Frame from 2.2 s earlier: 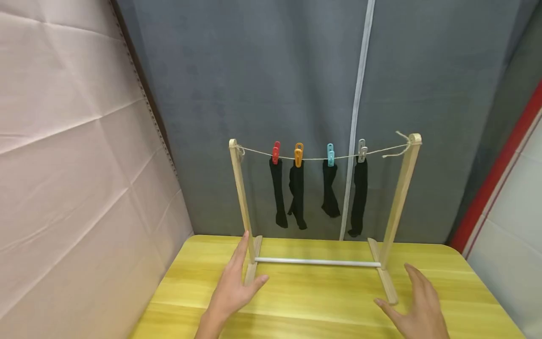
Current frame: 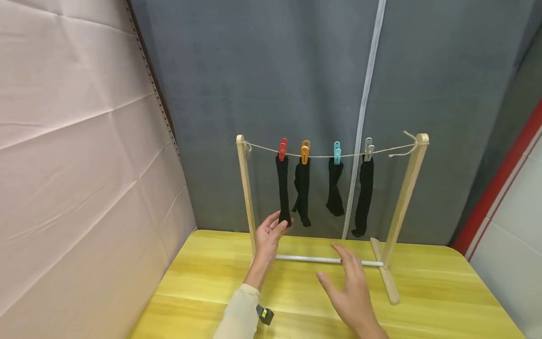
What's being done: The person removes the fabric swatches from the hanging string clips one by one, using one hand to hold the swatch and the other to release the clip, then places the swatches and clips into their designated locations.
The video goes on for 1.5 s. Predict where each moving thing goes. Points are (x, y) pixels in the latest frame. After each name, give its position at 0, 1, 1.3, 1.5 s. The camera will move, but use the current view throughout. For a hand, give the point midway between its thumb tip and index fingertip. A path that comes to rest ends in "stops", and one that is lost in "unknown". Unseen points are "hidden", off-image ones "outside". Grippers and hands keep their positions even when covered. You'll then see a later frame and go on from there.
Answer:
right hand: (326, 259) (307, 203) (301, 190) (297, 173)

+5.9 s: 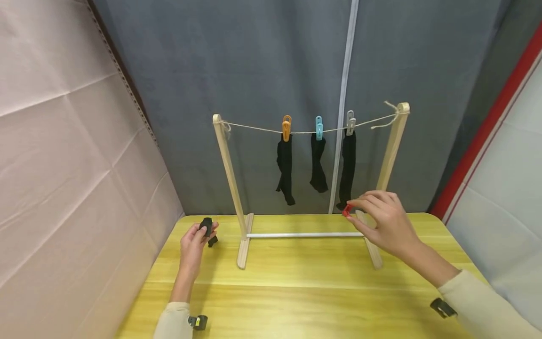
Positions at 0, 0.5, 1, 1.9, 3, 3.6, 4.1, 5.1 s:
black fabric swatch: (208, 230) (211, 256) (213, 271) (210, 275) stops
red clothes clip: (347, 210) (369, 220) (390, 231) hidden (408, 273) stops
left hand: (205, 230) (200, 263) (200, 298) (193, 273) (237, 225) (274, 211) (283, 195) (298, 191)
right hand: (351, 213) (371, 222) (389, 234) (399, 268) (391, 227) (376, 214) (351, 209) (321, 179)

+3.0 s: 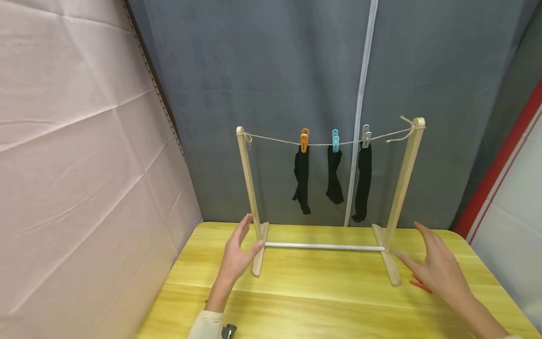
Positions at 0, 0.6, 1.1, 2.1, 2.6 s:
left hand: (254, 230) (289, 218) (299, 203) (314, 200) (313, 199)
right hand: (409, 241) (391, 225) (365, 218) (336, 187) (316, 144)

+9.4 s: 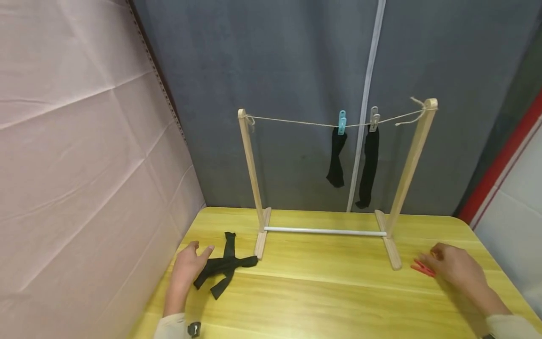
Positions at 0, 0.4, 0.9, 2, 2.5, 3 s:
orange clothes clip: (433, 254) hidden hidden hidden hidden (420, 264)
left hand: (202, 247) (217, 235) (239, 222) (307, 196) (321, 184) (331, 178)
right hand: (430, 261) (437, 267) (435, 246) (409, 208) (376, 201) (353, 168)

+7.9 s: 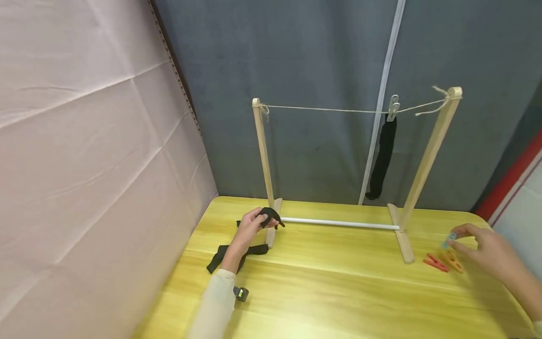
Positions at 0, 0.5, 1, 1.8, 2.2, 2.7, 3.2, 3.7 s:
short black fabric swatch: (271, 216) (244, 229) (236, 239) (236, 242) (235, 241) (241, 234) stops
light blue clothes clip: (449, 240) (456, 255) (459, 260) (455, 264) (452, 264) (452, 266) (456, 271) (456, 271)
left hand: (269, 216) (241, 235) (224, 250) (222, 256) (221, 251) (217, 241) (228, 222) (253, 213)
right hand: (453, 240) (460, 250) (463, 254) (451, 265) (450, 264) (452, 261) (456, 251) (455, 240)

